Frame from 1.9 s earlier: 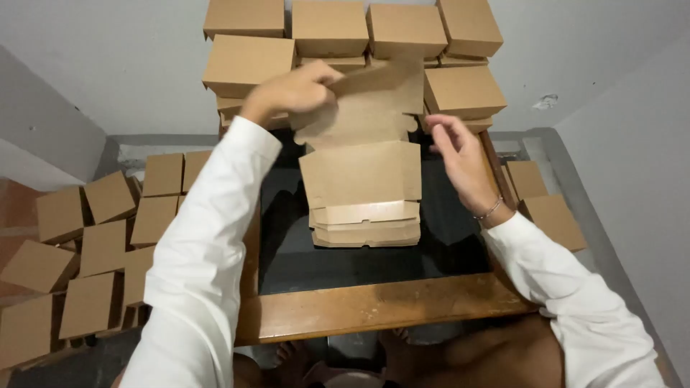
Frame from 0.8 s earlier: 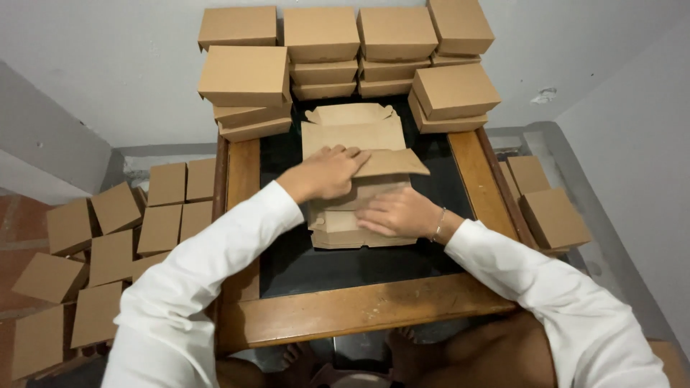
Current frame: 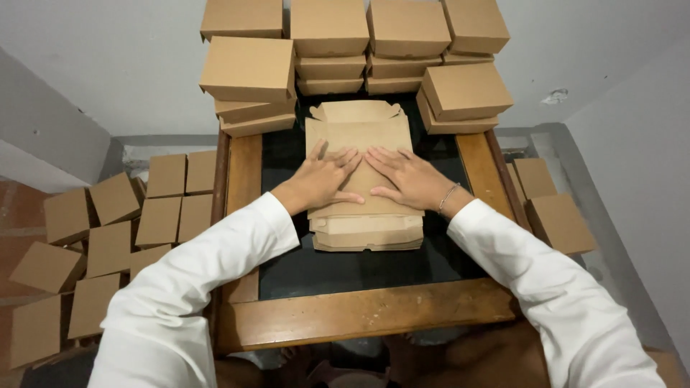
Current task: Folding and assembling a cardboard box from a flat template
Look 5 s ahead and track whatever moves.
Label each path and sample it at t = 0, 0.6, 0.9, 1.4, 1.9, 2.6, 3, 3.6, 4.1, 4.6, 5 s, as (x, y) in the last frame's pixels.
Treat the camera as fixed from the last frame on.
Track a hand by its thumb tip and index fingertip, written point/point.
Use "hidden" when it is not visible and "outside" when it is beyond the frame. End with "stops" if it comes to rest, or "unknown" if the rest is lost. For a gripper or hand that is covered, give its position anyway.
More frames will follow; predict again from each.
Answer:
flat brown cardboard box template: (362, 185) (362, 183) (363, 184) (362, 184) (362, 183) (363, 183) (362, 183) (362, 184) (365, 182) (366, 179) (372, 139)
left hand: (367, 202)/(361, 155) (362, 209)/(358, 152) (350, 212)/(344, 151) (336, 208)/(329, 151) (336, 211)/(335, 153) (357, 216)/(350, 151) (333, 216)/(325, 152) (339, 218)/(329, 153) (353, 207)/(336, 150) (357, 186)/(363, 142) (345, 115)/(350, 103)
right hand: (369, 191)/(365, 158) (363, 209)/(361, 151) (376, 212)/(373, 150) (383, 214)/(383, 148) (385, 214)/(385, 146) (363, 221)/(361, 150) (382, 217)/(383, 149) (379, 216)/(381, 150) (386, 210)/(395, 148) (388, 196)/(404, 148) (452, 145)/(439, 130)

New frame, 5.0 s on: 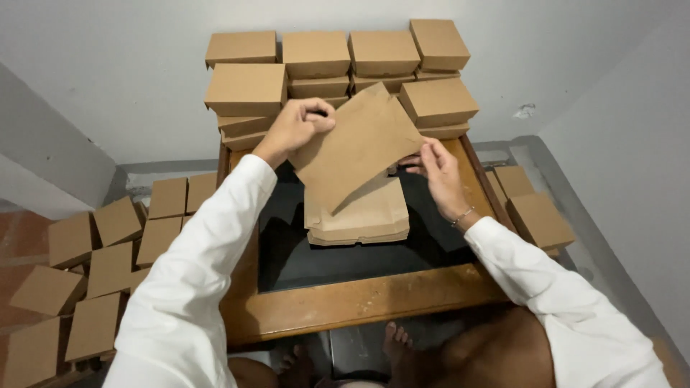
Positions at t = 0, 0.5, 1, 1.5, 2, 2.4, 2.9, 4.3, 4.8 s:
flat brown cardboard box template: (356, 145) (375, 129) (363, 122) (349, 175) (355, 201) (355, 212) stops
left hand: (331, 126)/(334, 115) (339, 110)/(342, 110) (329, 100)/(339, 94) (322, 105)/(310, 99) (311, 164)/(322, 153) (325, 173)/(326, 170) (338, 184)/(333, 171) (344, 181)/(330, 163) (341, 182)/(322, 165)
right hand: (426, 146)/(414, 135) (400, 152)/(395, 144) (386, 131)/(384, 115) (382, 131)/(386, 112) (374, 151)/(370, 148) (370, 174)/(373, 171) (368, 174)/(370, 162) (366, 175)/(359, 159) (367, 176)/(368, 167)

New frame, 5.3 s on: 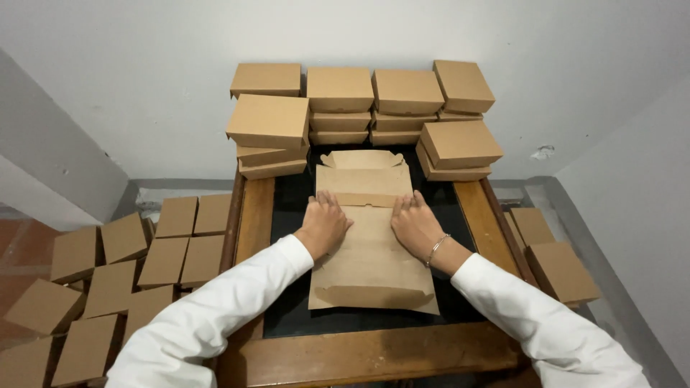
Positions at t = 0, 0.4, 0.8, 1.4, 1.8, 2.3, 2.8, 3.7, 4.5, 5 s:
flat brown cardboard box template: (371, 249) (371, 247) (369, 250) (370, 253) (389, 217) (422, 216) (421, 219) (416, 222) (418, 221) (397, 220)
left hand: (350, 221)/(332, 199) (356, 216)/(356, 197) (355, 211)/(355, 196) (345, 193)/(344, 191) (327, 165)/(332, 170) (357, 232)/(353, 212) (352, 267)/(358, 233) (353, 243)/(348, 223) (331, 213)/(327, 187) (322, 175)/(327, 171)
right hand: (400, 214)/(399, 201) (399, 216)/(390, 199) (404, 221)/(402, 196) (419, 210)/(422, 201) (432, 218)/(428, 211) (414, 180)/(414, 156) (370, 260)/(367, 238) (355, 270)/(350, 251) (376, 269)/(367, 246) (353, 261)/(349, 256)

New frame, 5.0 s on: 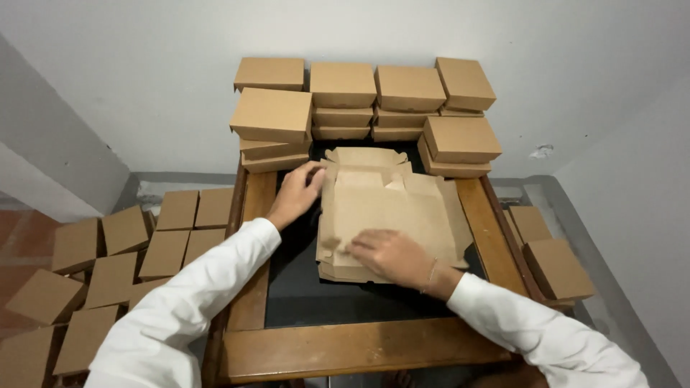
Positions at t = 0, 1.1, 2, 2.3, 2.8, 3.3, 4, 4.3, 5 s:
flat brown cardboard box template: (397, 216) (397, 212) (394, 213) (393, 212) (391, 213) (392, 215) (381, 211) (357, 214) (357, 211)
left hand: (323, 171)/(328, 167) (344, 233)/(343, 228) (343, 229)/(339, 227) (342, 227)/(341, 225) (341, 238)/(333, 223) (369, 251)/(353, 224) (351, 234)/(354, 223) (334, 252)/(336, 242) (363, 235)/(366, 221)
right hand: (353, 256)/(349, 251) (388, 248)/(376, 240) (364, 262)/(358, 245) (355, 256)/(344, 243) (391, 271)/(383, 250) (397, 273)/(383, 223) (405, 279)/(402, 278) (399, 248)/(410, 252) (380, 254)/(378, 241)

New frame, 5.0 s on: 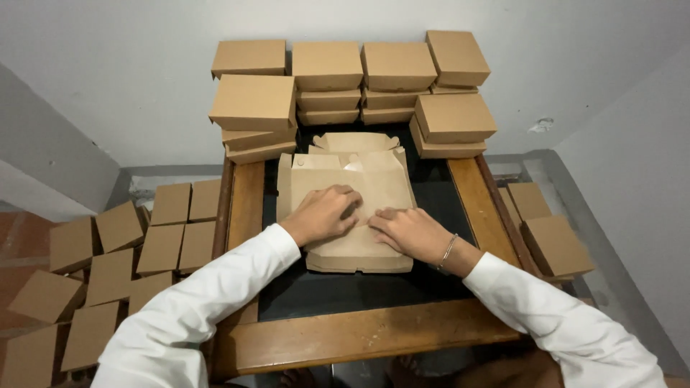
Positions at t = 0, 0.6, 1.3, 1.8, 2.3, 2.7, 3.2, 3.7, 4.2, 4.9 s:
flat brown cardboard box template: (349, 197) (349, 195) (347, 195) (348, 198) (322, 202) (317, 203) (315, 202) (314, 199) stops
left hand: (356, 221)/(358, 206) (361, 231)/(356, 202) (352, 242)/(356, 201) (347, 238)/(354, 202) (319, 241)/(328, 204) (302, 243)/(316, 210) (346, 249)/(346, 228) (336, 218)/(336, 209) (333, 217)/(338, 206) (362, 228)/(344, 201)
right hand: (374, 240)/(372, 226) (380, 240)/(358, 228) (386, 243)/(359, 227) (360, 278)/(355, 253) (355, 272)/(356, 261) (377, 251)/(378, 233) (372, 236)/(377, 227) (378, 223)/(371, 220) (345, 251)/(336, 230) (383, 255)/(373, 210)

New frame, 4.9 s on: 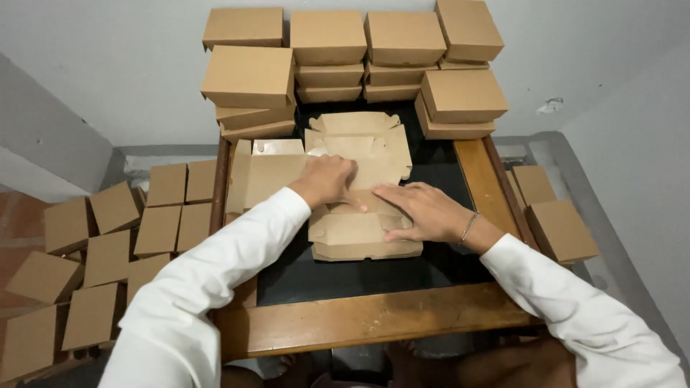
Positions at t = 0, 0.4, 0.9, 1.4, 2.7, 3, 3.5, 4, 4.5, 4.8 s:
left hand: (363, 212)/(345, 184) (348, 210)/(332, 180) (328, 208)/(322, 189) (369, 217)/(367, 187) (371, 212)/(366, 197) stops
right hand: (385, 239)/(375, 193) (386, 243)/(392, 208) (394, 241)/(397, 215) (395, 223)/(396, 217) (384, 212)/(390, 189) (395, 217)/(398, 192) (383, 215)/(388, 192) (391, 217)/(394, 197) (387, 216)/(394, 199) (392, 214)/(397, 198)

